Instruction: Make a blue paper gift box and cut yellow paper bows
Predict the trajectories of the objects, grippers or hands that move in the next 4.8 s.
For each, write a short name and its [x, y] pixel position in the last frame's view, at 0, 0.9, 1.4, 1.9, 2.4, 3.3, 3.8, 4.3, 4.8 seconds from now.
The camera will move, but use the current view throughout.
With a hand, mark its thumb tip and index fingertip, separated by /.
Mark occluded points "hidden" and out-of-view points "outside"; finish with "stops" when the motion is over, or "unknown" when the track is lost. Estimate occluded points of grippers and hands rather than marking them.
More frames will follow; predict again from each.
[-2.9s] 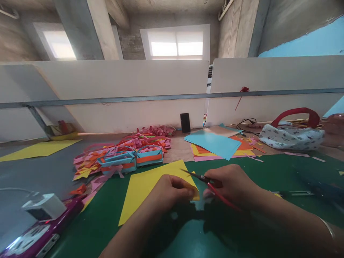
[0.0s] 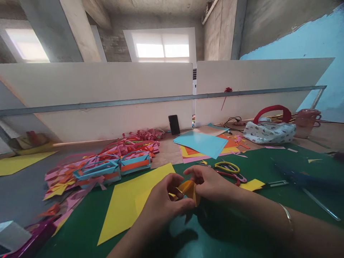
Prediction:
scissors with red and yellow handles: [221, 169] [221, 169] [221, 169] [207, 167] [182, 184] [176, 186] [178, 186] [178, 186] [186, 172]
small folded yellow paper: [189, 190] [181, 184] [172, 178] [171, 179] [165, 175] stops
left hand: [193, 197]/[186, 184] [185, 187]/[184, 185] [174, 176]/[175, 181] [173, 179]/[172, 177] [168, 176]/[165, 173] [169, 176]/[166, 172] [170, 177]/[167, 174] stops
right hand: [197, 192]/[183, 176] [186, 185]/[180, 171] [210, 159]/[208, 155] [218, 172]/[210, 167] [192, 190]/[188, 185] [179, 196]/[181, 184] [180, 195]/[182, 185] [180, 194]/[183, 187] [191, 181]/[189, 173]

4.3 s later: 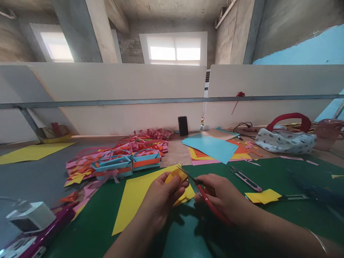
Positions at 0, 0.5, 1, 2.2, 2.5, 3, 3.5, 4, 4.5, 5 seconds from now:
scissors with red and yellow handles: [199, 186] [208, 173] [207, 185] [204, 190] [204, 191] [201, 192] [200, 192] [201, 194] stops
small folded yellow paper: [178, 176] [179, 176] [176, 174] [177, 177] [177, 178] [180, 181] [180, 181] [184, 186] stops
left hand: [181, 177]/[179, 173] [182, 178]/[180, 175] [179, 176]/[177, 171] [182, 178]/[179, 174] [183, 180]/[180, 175] [186, 184]/[185, 177] [186, 185]/[185, 176] [190, 190]/[188, 176] stops
right hand: [193, 195]/[194, 189] [203, 183]/[200, 175] [202, 195]/[198, 188] [202, 205]/[213, 205] [204, 207]/[212, 207] [200, 208]/[202, 206] [198, 209]/[199, 205] [202, 204]/[200, 205] [204, 204]/[203, 206] [200, 203]/[202, 205]

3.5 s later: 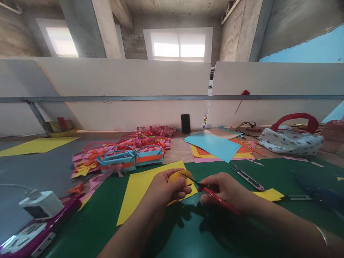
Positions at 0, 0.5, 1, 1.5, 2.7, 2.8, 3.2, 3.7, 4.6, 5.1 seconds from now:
scissors with red and yellow handles: [204, 188] [204, 191] [204, 191] [205, 190] [217, 168] [219, 167] [219, 166] [220, 166] [215, 171] [209, 180]
small folded yellow paper: [183, 177] [187, 182] [187, 182] [188, 182] [202, 184] [201, 181] [199, 176] [202, 174] [192, 174] [175, 169]
left hand: [188, 181]/[187, 172] [192, 186]/[190, 173] [193, 186]/[191, 172] [195, 185]/[192, 172] [199, 184]/[196, 181] [198, 181]/[195, 182] [194, 180]/[197, 179] [187, 179]/[191, 173] [200, 178]/[197, 178] [182, 171]/[180, 168]
right hand: [200, 204]/[201, 200] [204, 200]/[202, 200] [206, 200]/[204, 202] [202, 199]/[204, 201] [208, 180]/[200, 166] [208, 178]/[201, 165] [207, 173]/[203, 160] [207, 176]/[204, 165] [203, 182]/[198, 170] [196, 186]/[198, 175]

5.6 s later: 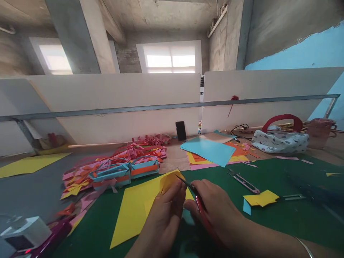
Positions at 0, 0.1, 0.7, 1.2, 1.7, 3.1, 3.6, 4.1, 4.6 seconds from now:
scissors with red and yellow handles: [196, 193] [196, 194] [196, 194] [198, 191] [207, 176] [201, 195] stops
small folded yellow paper: [170, 181] [171, 181] [171, 181] [173, 180] [187, 189] [174, 180] [174, 180] [176, 180] [182, 183]
left hand: [180, 183]/[178, 179] [181, 183]/[179, 179] [180, 183]/[179, 179] [181, 182]/[179, 180] [199, 194]/[194, 187] [180, 185]/[175, 180] [181, 185]/[175, 180] [177, 180]/[176, 180] [182, 183]/[183, 183]
right hand: [186, 202]/[190, 197] [186, 201]/[191, 198] [186, 200]/[192, 199] [190, 195]/[196, 197] [196, 186]/[194, 178] [193, 209]/[201, 214] [193, 209]/[209, 212] [193, 207]/[211, 210] [189, 205]/[197, 208]

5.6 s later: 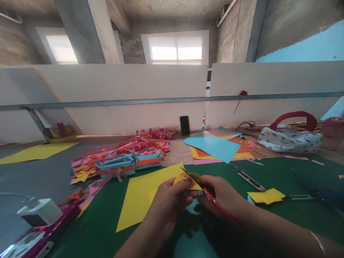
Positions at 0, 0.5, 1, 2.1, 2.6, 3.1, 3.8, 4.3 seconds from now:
scissors with red and yellow handles: [203, 188] [204, 188] [212, 183] [213, 171] [213, 171] [212, 186] [215, 187] [210, 185]
small folded yellow paper: [189, 181] [190, 181] [176, 169] [196, 187] [201, 193] [183, 176] stops
left hand: [192, 180]/[192, 180] [192, 181]/[192, 181] [178, 169]/[176, 170] [199, 192]/[197, 186] [203, 196]/[199, 190] [185, 178]/[181, 173] [188, 181]/[184, 174] [187, 178]/[184, 173]
right hand: [199, 199]/[194, 195] [203, 198]/[198, 198] [209, 195]/[201, 184] [201, 184]/[199, 173] [204, 182]/[200, 174] [206, 200]/[210, 202] [211, 203]/[210, 198] [204, 196]/[202, 189]

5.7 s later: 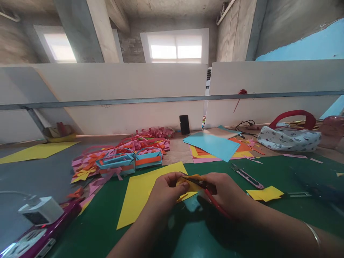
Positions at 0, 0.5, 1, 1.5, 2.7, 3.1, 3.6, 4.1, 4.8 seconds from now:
small folded yellow paper: [190, 183] [190, 183] [189, 180] [177, 166] [185, 168] stops
left hand: [189, 184]/[191, 180] [191, 185]/[191, 180] [189, 181]/[187, 176] [175, 171]/[173, 166] [183, 172]/[178, 165] [184, 171]/[178, 165] stops
right hand: [200, 193]/[200, 192] [201, 194]/[201, 194] [203, 189]/[198, 186] [194, 203]/[196, 198] [189, 195]/[198, 202] [189, 197]/[198, 202] stops

